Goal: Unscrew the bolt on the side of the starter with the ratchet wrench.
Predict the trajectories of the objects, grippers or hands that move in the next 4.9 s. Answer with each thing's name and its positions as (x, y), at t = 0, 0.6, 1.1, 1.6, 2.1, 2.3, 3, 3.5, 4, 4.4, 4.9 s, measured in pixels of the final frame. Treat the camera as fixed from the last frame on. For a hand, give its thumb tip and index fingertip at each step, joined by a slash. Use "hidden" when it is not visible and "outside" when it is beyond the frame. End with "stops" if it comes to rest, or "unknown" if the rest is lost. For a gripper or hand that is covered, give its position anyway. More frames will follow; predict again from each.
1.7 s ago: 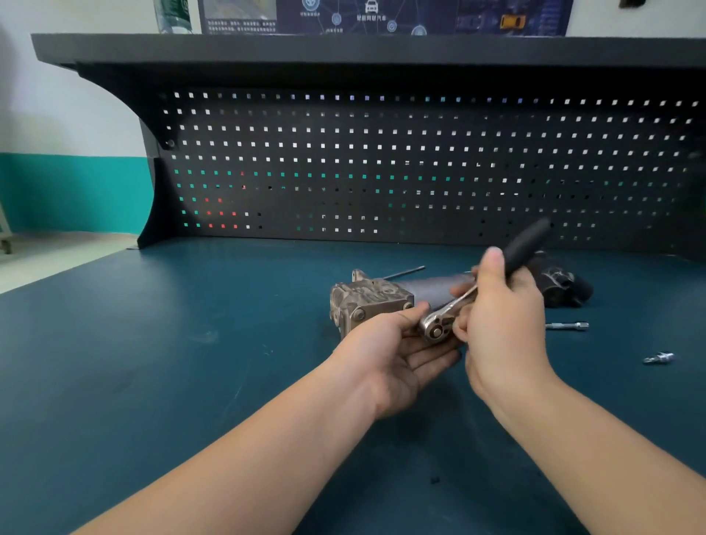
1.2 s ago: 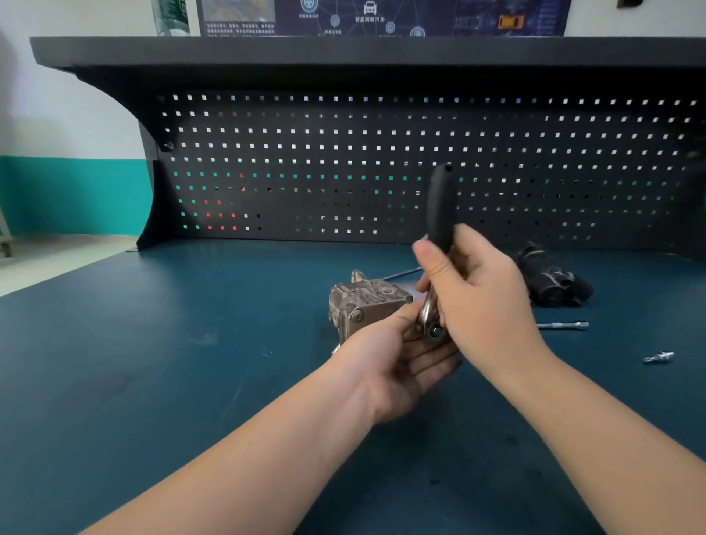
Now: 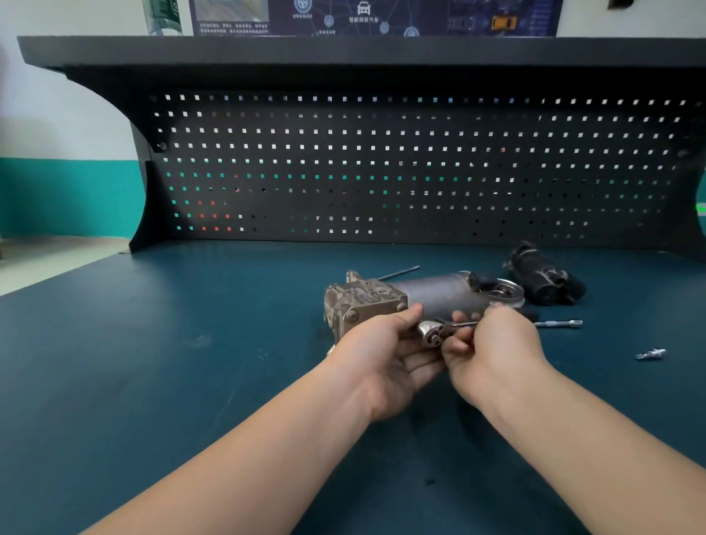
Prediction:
ratchet wrench with black handle: (477, 323) (472, 278) (437, 252) (481, 290) (465, 269) (472, 323) (472, 329) (452, 260) (372, 285) (468, 272) (476, 273)
left hand: (430, 311)/(446, 329) (426, 310)/(443, 325) (432, 308)/(447, 323) (426, 314)/(440, 329) (427, 310)/(438, 325) (430, 316)/(439, 330) (431, 319)/(440, 331) (430, 314)/(444, 325) (416, 293)/(440, 302) (428, 309)/(448, 326) (440, 320)/(448, 334)
right hand: (490, 300)/(473, 307) (484, 244)/(468, 265) (421, 238)/(420, 256) (493, 257)/(471, 273) (465, 239)/(452, 261) (484, 302)/(470, 307) (478, 318)/(471, 313) (428, 234)/(429, 262) (344, 302)/(350, 277) (463, 234)/(468, 245) (472, 235)/(465, 260)

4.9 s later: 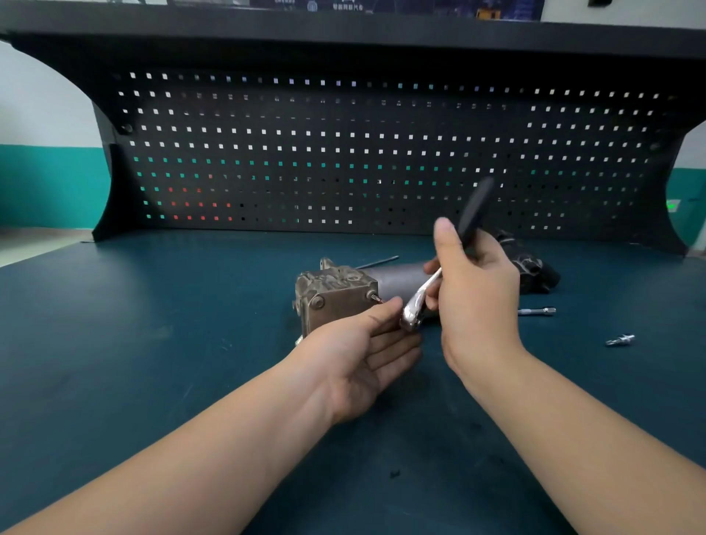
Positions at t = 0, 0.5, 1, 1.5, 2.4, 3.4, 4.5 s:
ratchet wrench with black handle: (447, 257) (318, 291) (461, 234) (444, 261) (457, 219) (471, 227) (461, 226)
grey metal starter motor: (386, 287) (386, 287) (386, 287) (389, 284) (401, 292) (410, 286) (410, 286)
small metal bolt: (373, 296) (373, 296) (373, 296) (384, 297) (410, 300) (430, 291) (429, 288)
left hand: (411, 306)/(419, 321) (325, 298)/(326, 286) (418, 319)/(440, 310) (359, 281)/(367, 298) (412, 311)/(387, 277) (464, 286)/(474, 294) (466, 285)/(478, 297)
right hand: (443, 216)/(436, 243) (297, 311)/(305, 286) (457, 195)/(447, 226) (445, 222)/(435, 248) (438, 204)/(447, 240) (455, 203)/(459, 229) (441, 212)/(457, 242)

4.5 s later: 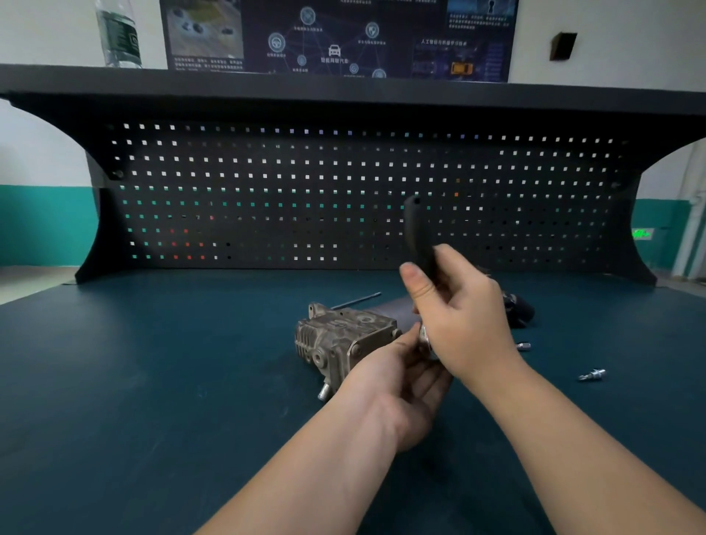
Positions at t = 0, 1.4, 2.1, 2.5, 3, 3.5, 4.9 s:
ratchet wrench with black handle: (422, 274) (459, 298) (461, 318) (429, 273) (416, 279) (456, 293) (458, 302)
right hand: (403, 261)/(420, 288) (461, 261)/(454, 287) (461, 288)/(453, 305) (411, 255)/(425, 290) (399, 267)/(419, 301) (454, 254)/(449, 281) (459, 266)/(448, 292)

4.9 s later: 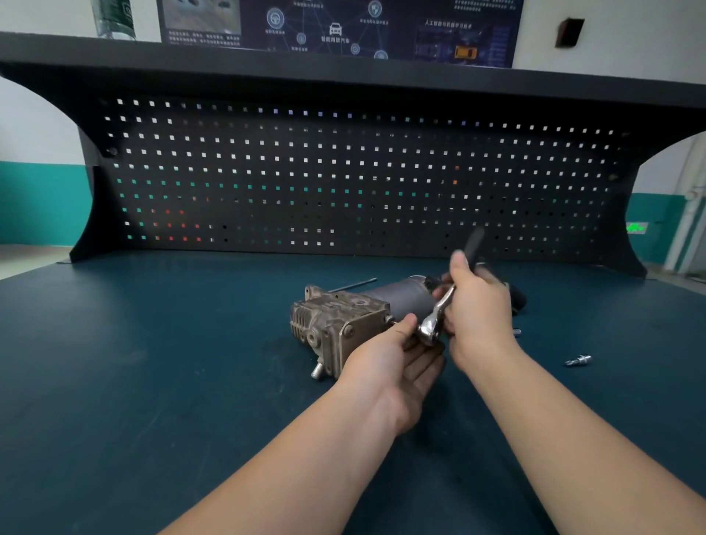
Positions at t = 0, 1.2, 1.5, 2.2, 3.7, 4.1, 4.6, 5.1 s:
ratchet wrench with black handle: (452, 287) (469, 292) (469, 312) (525, 346) (406, 280) (410, 277) (364, 265) (356, 303)
grey metal starter motor: (376, 312) (376, 312) (376, 312) (376, 312) (362, 319) (359, 319) (338, 317) (307, 294)
small metal bolt: (390, 320) (422, 326) hidden hidden hidden hidden hidden hidden
left hand: (424, 318)/(437, 328) (426, 316)/(440, 320) (413, 306)/(436, 319) (409, 248)/(416, 286) (382, 370)/(363, 296) (382, 369)/(366, 299) (376, 363)/(367, 313) (384, 351)/(372, 342)
right hand: (454, 252)/(443, 277) (468, 256)/(452, 279) (419, 284)/(423, 308) (502, 327)/(500, 325) (392, 241)/(379, 258) (400, 241)/(387, 259) (339, 253)/(347, 281) (337, 285)/(332, 296)

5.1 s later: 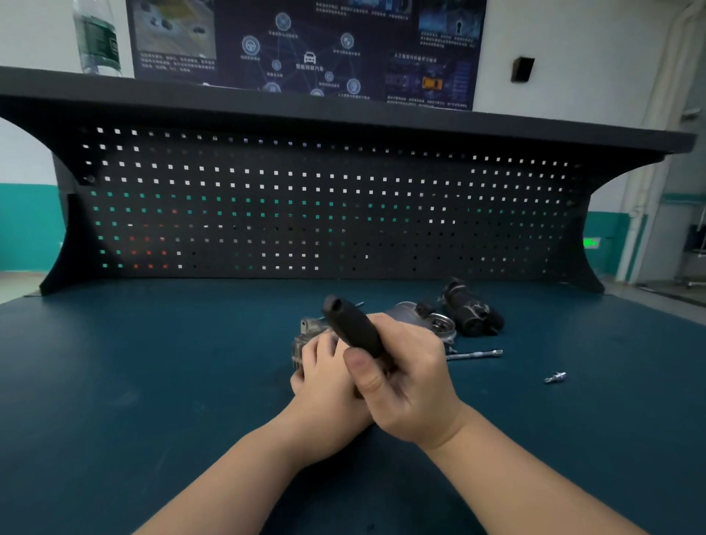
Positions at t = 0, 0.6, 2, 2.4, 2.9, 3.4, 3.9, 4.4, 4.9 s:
ratchet wrench with black handle: (370, 342) (377, 344) (398, 318) (424, 355) (407, 312) (408, 307) (429, 332) (428, 341) (418, 314)
grey metal starter motor: (325, 336) (379, 359) stops
left hand: (390, 382)/(377, 373) (408, 376)/(424, 379) (400, 365)/(424, 365) (405, 367)/(417, 375) (403, 366)/(421, 369) (403, 354)/(423, 367) (407, 358)/(421, 369) (405, 362)/(419, 374) (400, 359)/(418, 371)
right hand: (356, 329)/(343, 334) (359, 329)/(356, 341) (370, 328)/(368, 266) (421, 335)/(423, 344) (385, 308)/(392, 309) (385, 305)/(393, 314) (419, 303)/(422, 331) (424, 306)/(424, 337) (406, 289)/(413, 331)

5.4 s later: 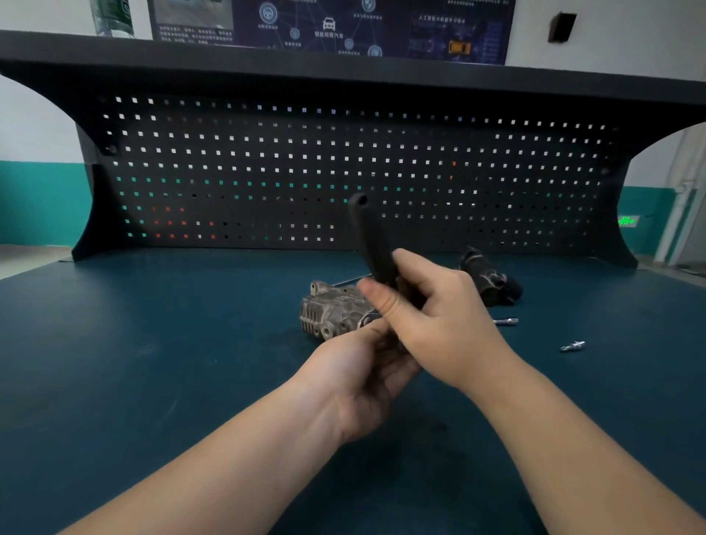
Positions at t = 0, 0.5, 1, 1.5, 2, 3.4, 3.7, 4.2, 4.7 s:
ratchet wrench with black handle: (386, 270) (432, 293) (434, 281) (419, 265) (355, 284) (427, 309) (391, 261) (427, 281) (401, 261)
left hand: (407, 318)/(424, 325) (407, 318)/(425, 325) (409, 322)/(428, 329) (406, 318)/(429, 330) (399, 299)/(422, 311) (401, 319)/(420, 330) (395, 312)/(416, 319) (399, 316)/(419, 330) (393, 310)/(418, 325)
right hand: (362, 282)/(388, 302) (424, 265)/(429, 290) (420, 257)/(429, 295) (392, 256)/(403, 288) (339, 297)/(357, 312) (425, 279)/(428, 300) (366, 266)/(379, 288) (420, 253)/(418, 288) (381, 255)/(383, 258)

